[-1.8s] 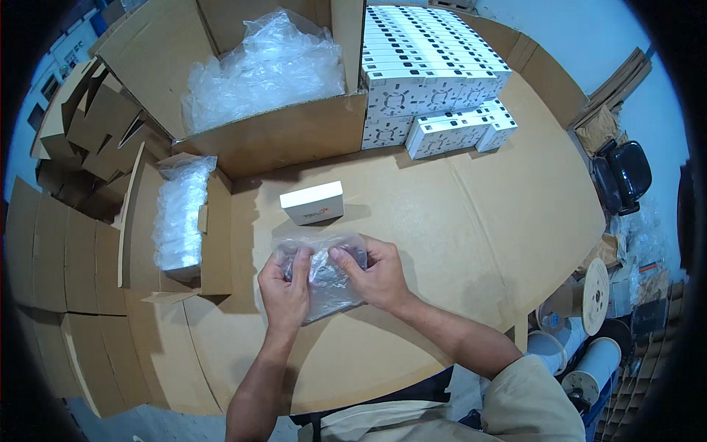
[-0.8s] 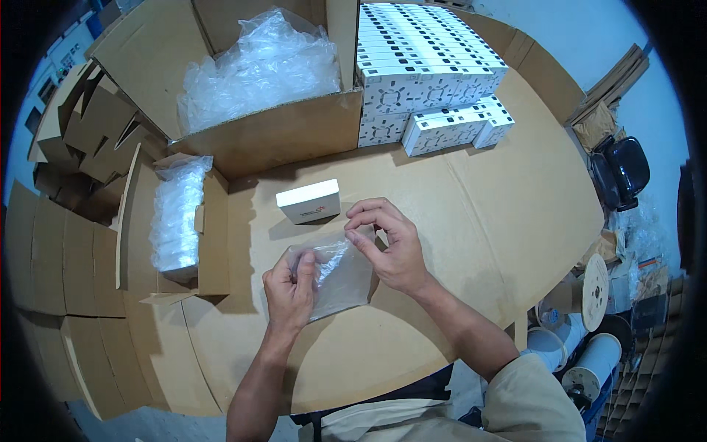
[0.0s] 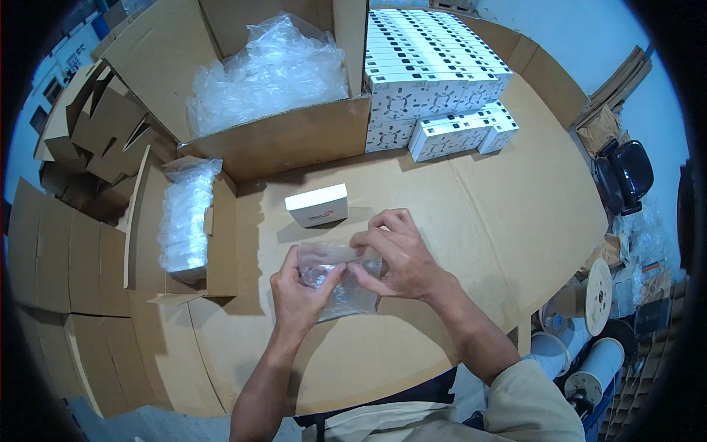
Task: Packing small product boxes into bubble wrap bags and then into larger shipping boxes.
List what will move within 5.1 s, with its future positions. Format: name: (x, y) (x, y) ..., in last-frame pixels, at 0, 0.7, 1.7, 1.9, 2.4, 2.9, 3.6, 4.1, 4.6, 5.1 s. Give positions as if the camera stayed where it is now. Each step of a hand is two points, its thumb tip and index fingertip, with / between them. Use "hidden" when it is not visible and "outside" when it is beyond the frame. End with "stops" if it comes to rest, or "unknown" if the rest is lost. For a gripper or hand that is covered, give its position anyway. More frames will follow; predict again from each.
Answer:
small white box with logo: (317, 206) (317, 206) (318, 206) (314, 206) (314, 206) (314, 206) (337, 182) (332, 174) (337, 187) (333, 206)
clear plastic bag: (340, 281) (332, 273) (325, 256) (323, 255) (324, 265) (323, 256) (322, 252) (324, 255) stops
left hand: (342, 268)/(323, 254) (347, 283)/(326, 254) (340, 273)/(319, 255) (337, 273)/(316, 253) (340, 276)/(321, 253) (338, 275)/(319, 253) stops
right hand: (357, 260)/(358, 250) (333, 263)/(328, 256) (350, 217)/(341, 182) (375, 207)/(366, 170) (327, 258)/(331, 234) (345, 219)/(339, 199) (358, 192)/(357, 170) (363, 193)/(375, 178) (367, 199)/(380, 182) (363, 205)/(375, 187)

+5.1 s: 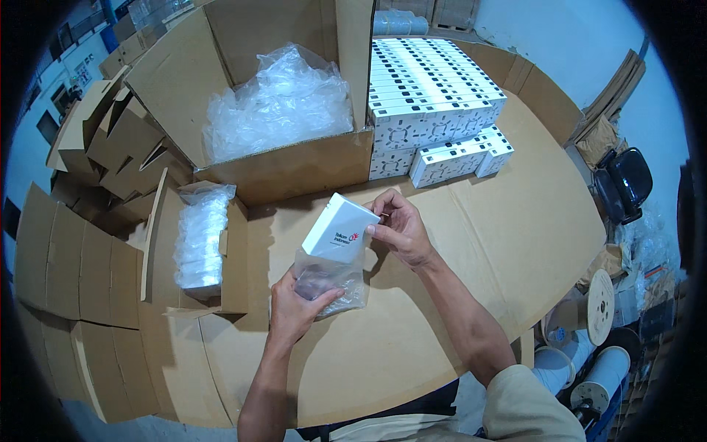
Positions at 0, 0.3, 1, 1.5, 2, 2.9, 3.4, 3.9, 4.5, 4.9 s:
small white box with logo: (339, 231) (339, 233) (334, 239) (328, 247) (326, 268) (326, 271) (320, 255) (325, 250) stops
clear plastic bag: (331, 281) (331, 280) (330, 281) (327, 279) (329, 279) (326, 269) (320, 251) (323, 249) stops
left hand: (340, 292)/(323, 270) (340, 292)/(322, 268) (341, 291)/(323, 267) (339, 288)/(318, 261) (318, 269)/(314, 260) (286, 252)/(301, 244) (306, 256)/(292, 232) (312, 247)/(311, 239) (305, 245)/(304, 249) (300, 240)/(287, 238)
right hand: (367, 229)/(378, 213) (366, 230)/(376, 213) (357, 231)/(365, 215) (350, 231)/(355, 222) (343, 241)/(340, 235) (347, 232)/(333, 232) (339, 256)/(332, 230) (343, 251)/(335, 239) (349, 237)/(358, 240) (352, 247)/(345, 224)

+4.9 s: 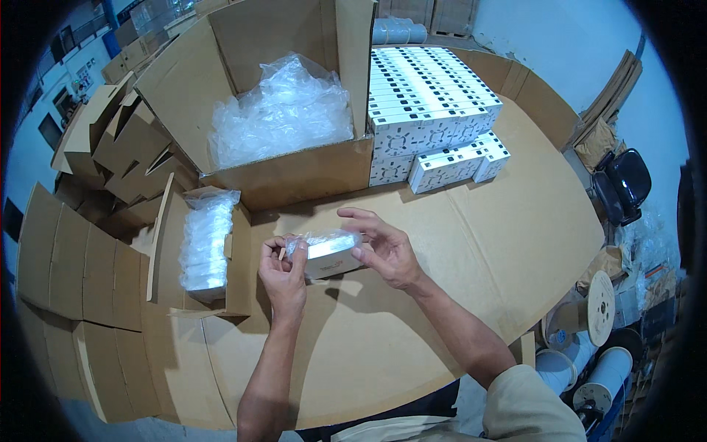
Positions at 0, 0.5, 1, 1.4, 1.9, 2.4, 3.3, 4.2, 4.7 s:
small white box with logo: (329, 254) (330, 258) (337, 254) (328, 258) (316, 248) (204, 280) (200, 304) (205, 299) (205, 299)
clear plastic bag: (326, 251) (326, 256) (334, 254) (326, 258) (312, 248) (201, 279) (199, 302) (205, 299) (205, 299)
left hand: (303, 243)/(290, 242) (305, 246)/(287, 239) (331, 263)/(327, 253) (332, 259)/(320, 242) (326, 310)/(290, 278) (322, 374)/(305, 348) (320, 373)/(303, 347) (320, 373)/(306, 349) (325, 314)/(321, 287)
right hand: (353, 250)/(346, 228) (345, 257)/(337, 239) (344, 255)/(338, 239) (349, 255)/(339, 237) (347, 251)/(339, 232) (245, 289)/(237, 267) (242, 315)/(216, 301) (285, 313)/(251, 293) (389, 240)/(380, 205)

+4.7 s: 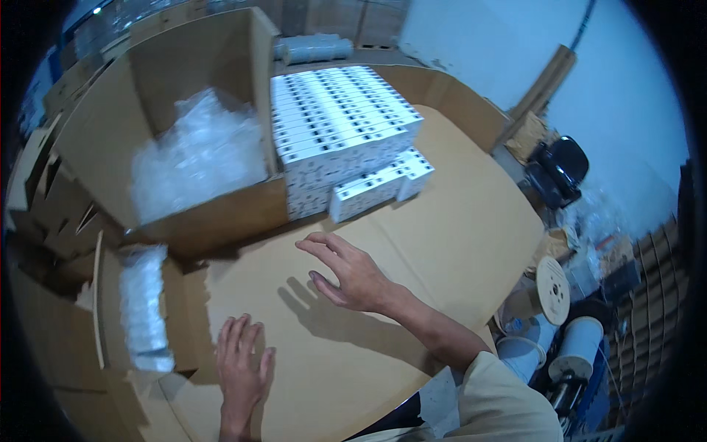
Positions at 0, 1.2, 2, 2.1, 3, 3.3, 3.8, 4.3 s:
small white box with logo: (415, 175) (423, 197) (257, 290) (249, 293) (257, 283) stops
left hand: (270, 355)/(259, 330) (237, 310)/(233, 290) (238, 296)/(237, 284) (232, 295)/(233, 285) (243, 302)/(234, 283) (243, 305)/(234, 287) (200, 251)/(196, 230) (197, 115)/(192, 105)
right hand: (315, 277)/(300, 245) (430, 207)/(427, 191) (282, 294)/(267, 276) (274, 303)/(258, 285) (287, 290)/(285, 264) (287, 290)/(281, 265) (310, 297)/(302, 267) (313, 306)/(303, 277)

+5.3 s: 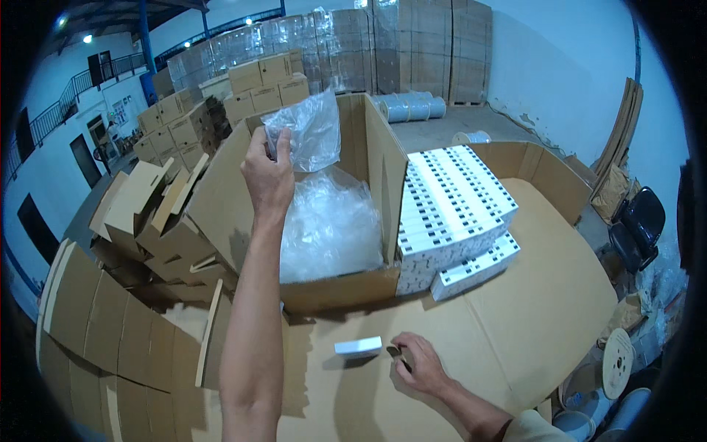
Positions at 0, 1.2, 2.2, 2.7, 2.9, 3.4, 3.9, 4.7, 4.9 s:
clear plastic bag: (305, 133) (371, 379) (363, 388) (364, 382) (368, 383) (371, 379) (362, 382) (372, 384) (366, 384)
left hand: (288, 134)/(278, 144) (321, 380)/(305, 367) (326, 365)/(327, 372) (350, 374)/(348, 369) (354, 373)/(351, 369) (348, 374)/(346, 377) (332, 369)/(339, 373) (336, 375)/(342, 378) (338, 375)/(338, 376)
right hand: (398, 362)/(397, 342) (399, 361)/(405, 363) (383, 370)/(380, 367) (386, 366)/(386, 363) (372, 379)/(375, 366) (401, 355)/(389, 361) (389, 366)/(384, 373) (397, 353)/(390, 355) (384, 364)/(383, 361)

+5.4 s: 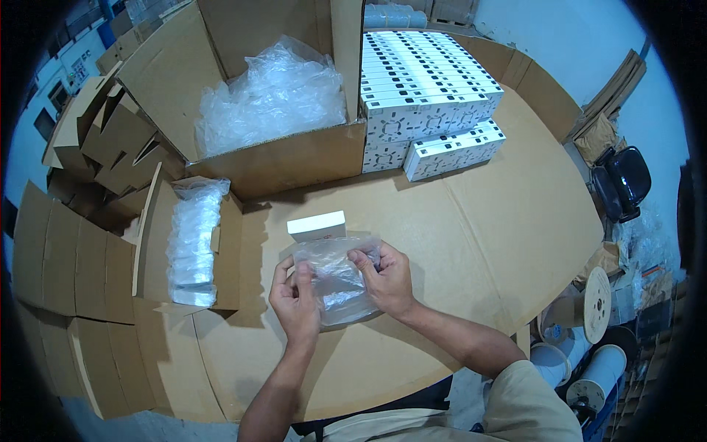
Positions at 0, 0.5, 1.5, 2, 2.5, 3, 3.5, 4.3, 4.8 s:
small white box with logo: (316, 228) (316, 228) (316, 228) (316, 228) (316, 228) (316, 228) (316, 228) (338, 210) (342, 192)
clear plastic bag: (337, 278) (336, 279) (330, 281) (337, 286) (332, 283) (331, 282) (321, 273) stops
left hand: (314, 266)/(301, 258) (323, 267)/(320, 268) (304, 260)/(308, 271) (329, 270)/(316, 265) (348, 280)/(308, 252) (339, 284)/(318, 259) (334, 282)/(312, 262) stops
right hand: (350, 255)/(349, 251) (372, 230)/(366, 225) (372, 259)/(369, 256) (360, 257)/(358, 243) (341, 268)/(337, 251) (330, 278)/(323, 270) (365, 221)/(357, 195) (357, 218)/(357, 192) (365, 208)/(377, 194)

